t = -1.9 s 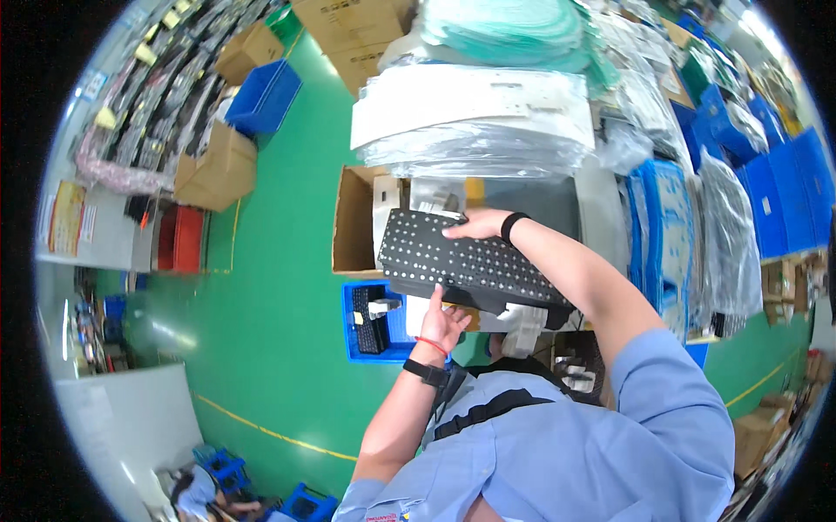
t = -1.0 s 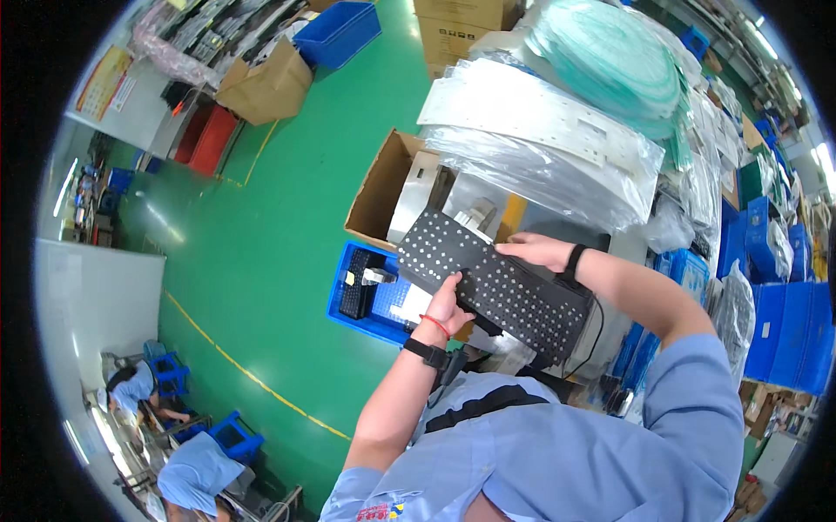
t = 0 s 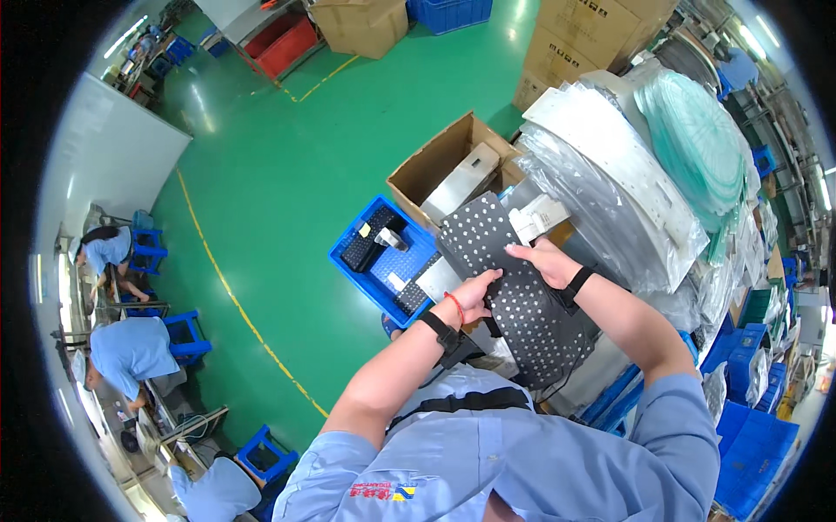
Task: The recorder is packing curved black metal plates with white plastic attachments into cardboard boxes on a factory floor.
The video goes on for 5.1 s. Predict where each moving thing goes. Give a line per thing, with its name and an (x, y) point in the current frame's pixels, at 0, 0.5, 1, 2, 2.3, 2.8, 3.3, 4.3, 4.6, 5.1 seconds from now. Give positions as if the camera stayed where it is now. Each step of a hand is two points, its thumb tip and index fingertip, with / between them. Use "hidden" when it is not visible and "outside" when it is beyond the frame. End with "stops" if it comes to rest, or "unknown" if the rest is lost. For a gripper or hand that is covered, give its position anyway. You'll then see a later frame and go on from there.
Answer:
stack of black dotted plates with white tabs: (517, 290) (503, 297) (489, 324) outside outside (487, 464) (487, 410) (467, 377) (463, 376) (461, 382)
left hand: (500, 273)/(508, 278) (482, 294)/(492, 289) (472, 339)/(488, 321) outside outside/(477, 514) (533, 432)/(525, 435) (530, 373)/(523, 380) (509, 336)/(498, 332) (494, 351)/(493, 344) (491, 367)/(489, 351)
right hand: (509, 250)/(510, 237) (489, 287)/(496, 255) (487, 338)/(512, 294) outside outside (445, 491)/(461, 490) (460, 428)/(470, 430) (442, 401)/(455, 403) stops

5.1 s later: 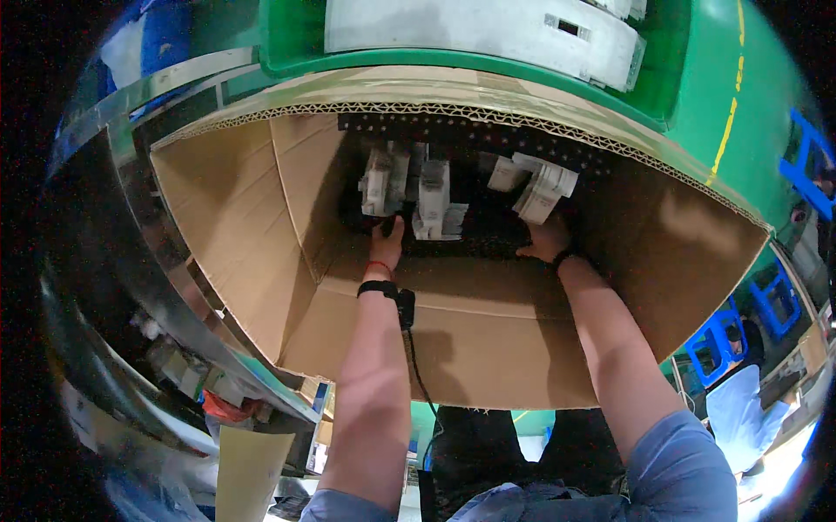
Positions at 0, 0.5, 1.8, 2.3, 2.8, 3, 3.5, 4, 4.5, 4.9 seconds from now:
stack of black dotted plates with white tabs: (465, 235) (468, 237) (483, 239) (446, 249) (444, 233) (443, 233) (451, 235) (444, 243) stops
left hand: (398, 217)/(384, 221) (417, 222)/(394, 198) (419, 261)/(411, 228) (372, 267)/(366, 229) (379, 252)/(368, 209) (378, 256)/(366, 211) (370, 260)/(357, 211) (399, 303)/(378, 273) outside (328, 491)/(341, 464)
right hand: (519, 255)/(522, 209) (517, 255)/(519, 203) (553, 263)/(548, 210) (523, 273)/(522, 229) (512, 253)/(513, 200) (503, 258)/(510, 203) (516, 254)/(528, 204) (512, 298)/(519, 266) outside (256, 503)/(301, 451)

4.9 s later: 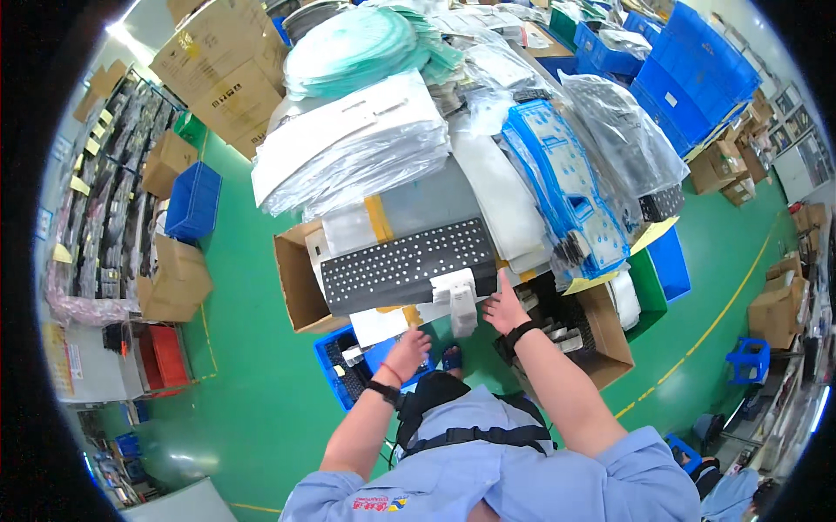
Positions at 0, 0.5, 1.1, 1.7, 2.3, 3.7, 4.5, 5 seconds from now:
stack of black dotted plates with white tabs: (409, 265) (409, 265) (427, 266) (426, 281) (420, 285) (545, 357) (583, 391) (576, 398)
left hand: (412, 328)/(422, 333) (470, 314)/(460, 319) (413, 233)/(414, 232) (445, 272)/(436, 257) (435, 262)/(437, 252) (498, 301)/(530, 295) (614, 352)/(623, 359) (603, 347)/(613, 352)
right hand: (503, 273)/(491, 298) (477, 291)/(469, 300) (455, 296)/(450, 306) (460, 286)/(458, 298) (452, 287)/(466, 293) (544, 331)/(590, 278) (586, 426)/(561, 426) (574, 440)/(557, 441)

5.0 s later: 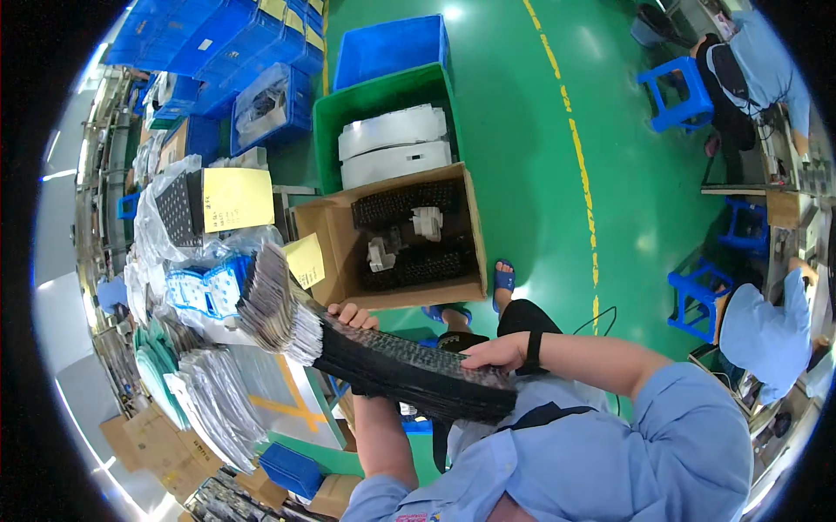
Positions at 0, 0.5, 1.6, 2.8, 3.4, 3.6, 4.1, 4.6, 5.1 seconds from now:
stack of black dotted plates with white tabs: (381, 361) (418, 317) (390, 296) (377, 265) (382, 267) (383, 269) (390, 270) (392, 266) (395, 265)
left hand: (329, 314)/(333, 306) (337, 307)/(352, 285) (343, 318)/(364, 301) (333, 286)/(338, 278) (335, 293)/(333, 292) (323, 281)/(331, 284) (335, 273)/(344, 281) (339, 270)/(336, 273) (349, 276)/(343, 265)
right hand: (458, 362)/(453, 375) (489, 332)/(474, 334) (458, 303)/(485, 278) (423, 274)/(445, 256) (427, 266)/(445, 246) (425, 276)/(444, 257) (435, 271)/(457, 257) (435, 272)/(457, 257) (440, 274)/(451, 246)

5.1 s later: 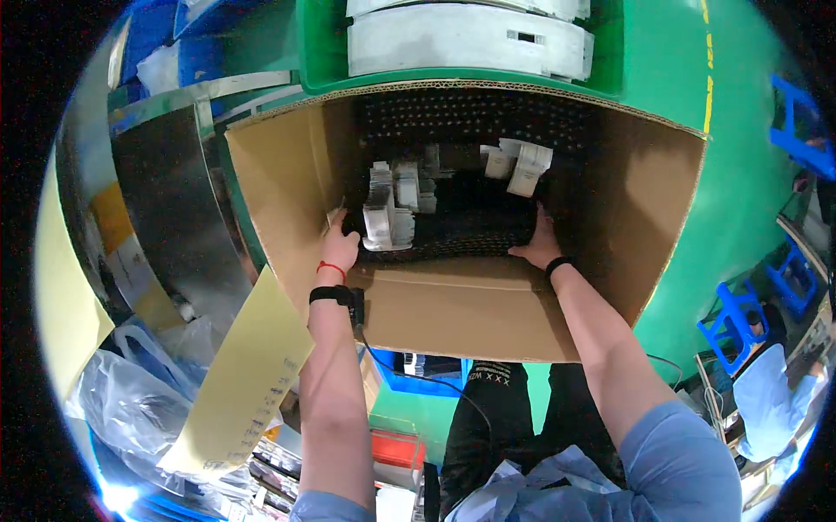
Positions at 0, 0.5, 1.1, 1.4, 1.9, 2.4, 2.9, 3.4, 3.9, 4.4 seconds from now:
stack of black dotted plates with white tabs: (447, 236) (419, 249) hidden hidden hidden hidden hidden hidden hidden hidden
left hand: (353, 233)/(342, 209) (351, 273)/(344, 251) (460, 520)/(433, 495) outside/(442, 516) (439, 509)/(437, 503) (454, 494)/(454, 493) (311, 464)/(314, 465) (249, 436)/(249, 434) (194, 406)/(189, 399) (156, 369)/(156, 361)
right hand: (510, 248)/(535, 202) (502, 246)/(501, 206) (375, 515)/(366, 504) outside (401, 516)/(400, 516) (362, 508)/(361, 509) (288, 466)/(287, 465) (224, 432)/(224, 431) (180, 406)/(180, 405) (147, 370)/(148, 370)

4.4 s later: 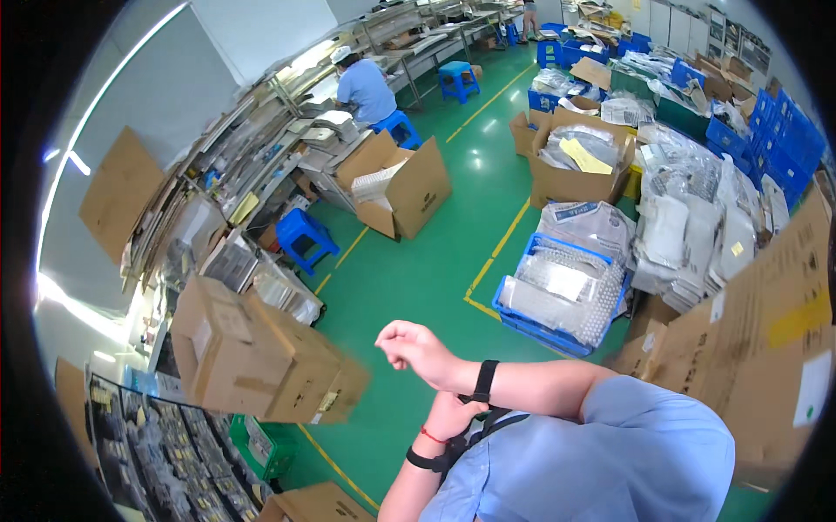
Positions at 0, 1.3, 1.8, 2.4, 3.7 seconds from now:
left hand: (490, 406)/(486, 378) (409, 109)/(410, 112) (455, 44)/(453, 46) (449, 45)/(451, 47) (456, 17)/(458, 19)
right hand: (387, 345)/(383, 347) (448, 66)/(448, 68) (492, 44)/(492, 46) (485, 16)/(484, 17) (486, 3)/(485, 3)

